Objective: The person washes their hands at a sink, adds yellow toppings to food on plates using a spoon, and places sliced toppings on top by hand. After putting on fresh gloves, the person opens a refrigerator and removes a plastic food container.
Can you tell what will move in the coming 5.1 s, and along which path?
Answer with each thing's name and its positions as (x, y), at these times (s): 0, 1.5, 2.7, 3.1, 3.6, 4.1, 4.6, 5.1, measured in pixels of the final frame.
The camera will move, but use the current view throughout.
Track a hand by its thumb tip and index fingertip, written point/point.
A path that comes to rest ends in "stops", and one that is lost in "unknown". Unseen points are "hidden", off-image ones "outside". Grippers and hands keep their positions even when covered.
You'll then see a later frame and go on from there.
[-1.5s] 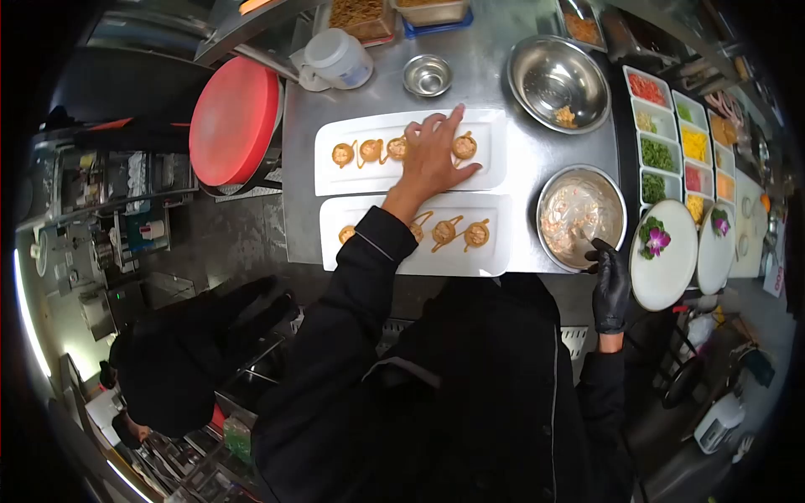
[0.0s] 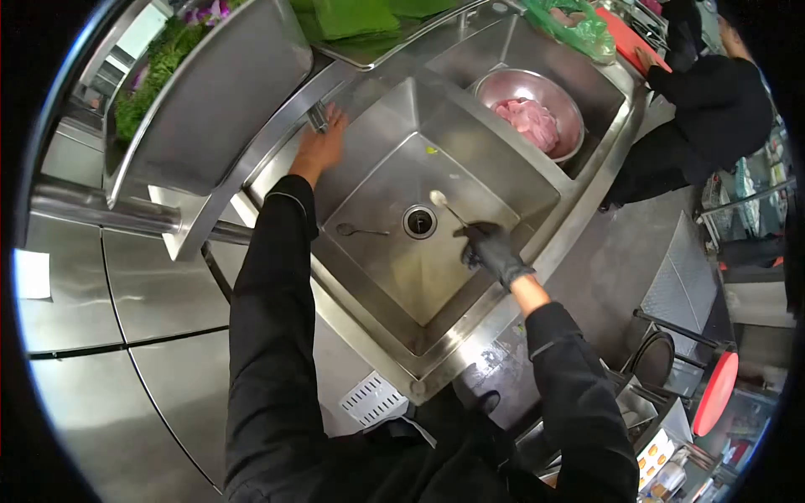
small metal spoon: (452, 211) (348, 163) outside hidden hidden hidden hidden hidden
left hand: (342, 126)/(347, 111) (340, 158)/(340, 152) (524, 457)/(520, 440) outside outside outside outside outside
right hand: (467, 228)/(455, 237) (365, 166)/(371, 171) outside outside outside outside outside outside

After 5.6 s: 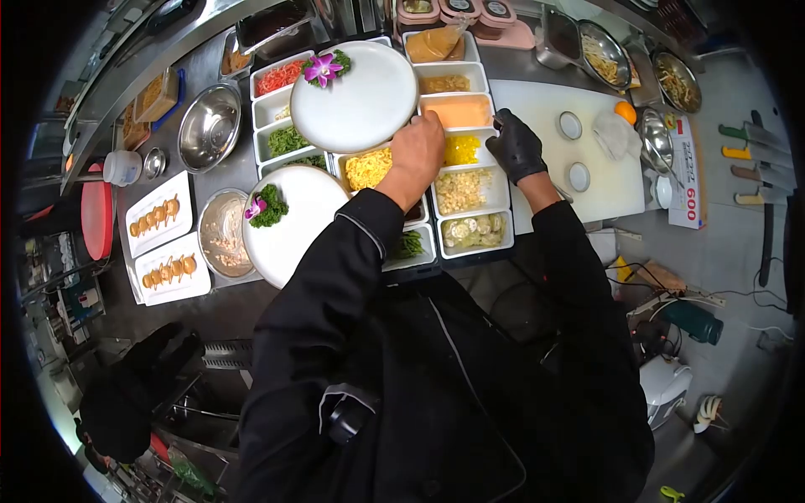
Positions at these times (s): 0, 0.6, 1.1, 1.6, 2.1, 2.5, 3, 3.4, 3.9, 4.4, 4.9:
small metal spoon: hidden hidden hidden hidden hidden (118, 339) (133, 314) (131, 283) (127, 312) (139, 303) (138, 278)
white rectangular tub of yellow topping: (464, 148) (470, 146) (465, 113) (224, 295) (169, 337) (139, 335) (141, 320) (142, 318) (143, 315) stops
left hand: (427, 132)/(426, 125) (437, 132)/(430, 123) (413, 103)/(402, 103) (228, 335)/(221, 328) (158, 339)/(168, 323) (134, 346)/(136, 322) (138, 331)/(140, 313) unknown
right hand: (493, 134)/(497, 121) (502, 134)/(496, 121) (525, 155)/(524, 146) (232, 259)/(236, 224) (125, 323)/(127, 321) (116, 334)/(116, 332) (126, 298)/(129, 302) (127, 274)/(129, 274) (124, 306)/(126, 305) (135, 287)/(137, 290) (136, 272)/(137, 272)

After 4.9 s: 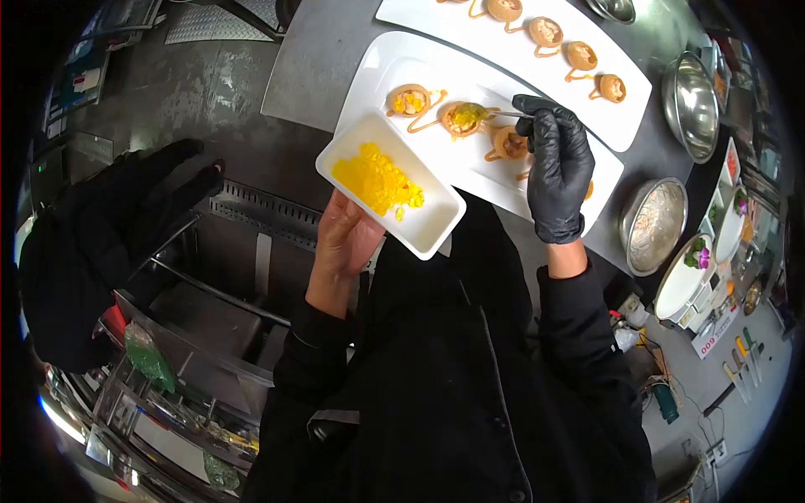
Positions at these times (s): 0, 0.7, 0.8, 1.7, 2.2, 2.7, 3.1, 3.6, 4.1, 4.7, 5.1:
small metal spoon: (497, 113) (468, 235) (492, 211) (564, 158) (519, 228) (532, 247) (602, 198) (608, 227) (549, 286) (575, 250) (621, 218)
white rectangular tub of yellow topping: (412, 183) (429, 197) (430, 199) (433, 201) (456, 204) (471, 201) (473, 201) (492, 209) (491, 219) (529, 195) (504, 196)
right hand: (542, 117)/(525, 107) (513, 235)/(505, 226) (535, 226)/(537, 214) (608, 178)/(591, 162) (575, 252)/(566, 239) (584, 251)/(571, 242) (633, 225)/(625, 209) (624, 258)/(626, 249) (581, 295)/(579, 286) (618, 255)/(603, 245) (642, 251)/(637, 238)

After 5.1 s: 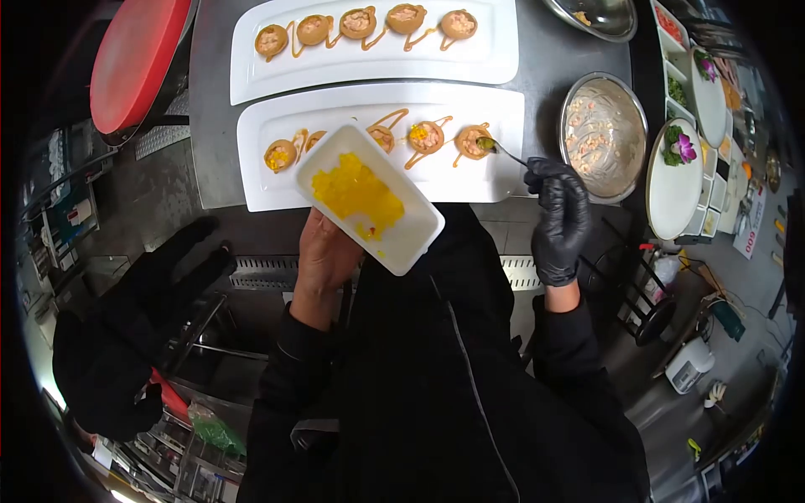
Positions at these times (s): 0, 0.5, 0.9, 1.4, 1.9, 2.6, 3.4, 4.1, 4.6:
small metal spoon: (508, 155) (509, 157) (406, 125) (416, 146) (473, 150) (381, 143) (203, 189) (191, 112) (228, 93)
white rectangular tub of yellow topping: (370, 197) (343, 218) (324, 230) (324, 229) (323, 228) (306, 225) (207, 156) (202, 114) (203, 113)
left hand: (329, 217)/(342, 175) (303, 240)/(319, 194) (290, 256)/(299, 211) unknown
right hand: (556, 178)/(543, 166) (548, 168)/(540, 156) (452, 136)/(431, 123) (457, 165)/(437, 145) (489, 143)/(478, 111) (423, 159)/(406, 132) (232, 154)/(235, 158) (214, 69)/(214, 84) (259, 30)/(245, 52)

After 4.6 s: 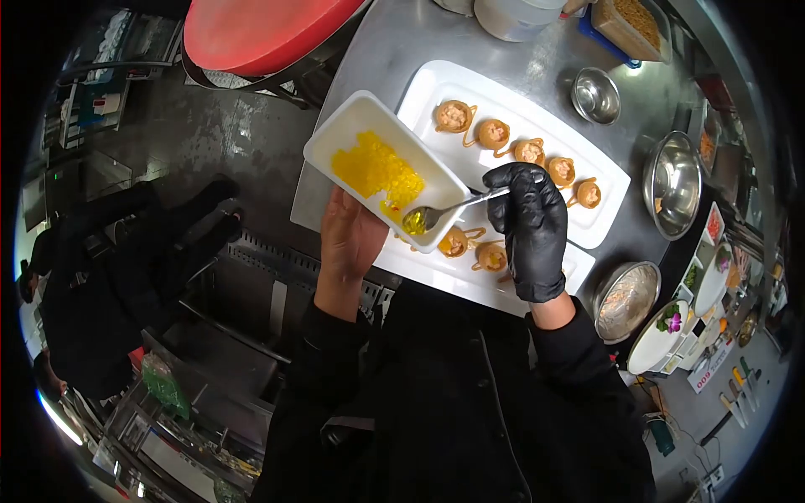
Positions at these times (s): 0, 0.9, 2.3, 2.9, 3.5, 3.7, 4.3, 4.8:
small metal spoon: (458, 205) (434, 171) (520, 141) (470, 231) (584, 181) (566, 165) (521, 248) (554, 233)
white rectangular tub of yellow topping: (386, 170) (403, 173) (393, 171) (425, 196) (449, 178) (455, 182) (471, 196) (489, 189)
left hand: (348, 196)/(359, 154) (367, 192)/(381, 153) (360, 188)/(375, 152) (387, 200)/(412, 157) (424, 185)/(431, 154) unknown
right hand: (520, 178)/(492, 178) (490, 197)/(468, 186) (550, 174)/(542, 161) (518, 245)/(511, 238) (636, 210)/(623, 194) (602, 198)/(591, 184) (569, 263)/(555, 256) (605, 247)/(588, 239)

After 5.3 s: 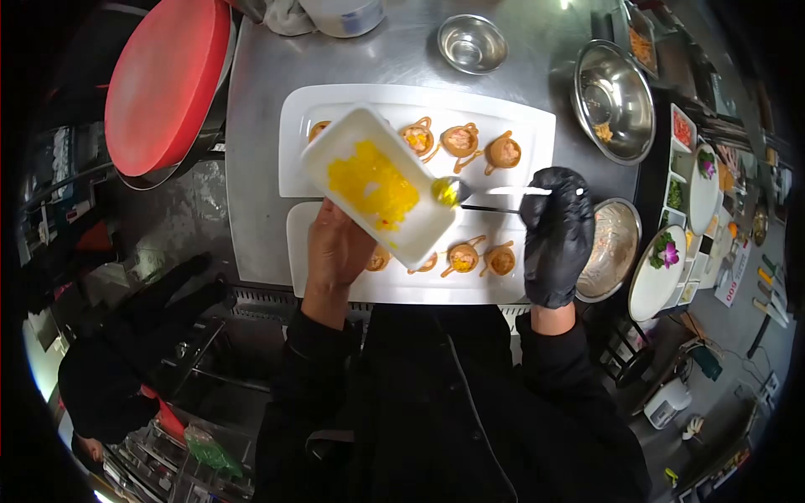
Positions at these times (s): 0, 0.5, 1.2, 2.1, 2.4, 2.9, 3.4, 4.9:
small metal spoon: (488, 191) (488, 145) (430, 266) (548, 165) (540, 165) (515, 226) (556, 395) hidden
white rectangular tub of yellow topping: (379, 186) (361, 197) (386, 208) (392, 191) (396, 196) (410, 217) (534, 362) hidden
left hand: (340, 198)/(361, 166) (325, 212)/(342, 177) (343, 216)/(366, 178) (353, 205)/(360, 170) (353, 213)/(362, 174) (368, 238)/(378, 190) (515, 371)/(521, 259) (745, 301)/(766, 257)
right hand: (563, 184)/(536, 180) (528, 168)/(514, 157) (477, 293)/(466, 276) (596, 194)/(579, 182) (560, 203)/(558, 192) (614, 252)/(595, 235) (548, 395)/(612, 372) (771, 240)/(769, 234)

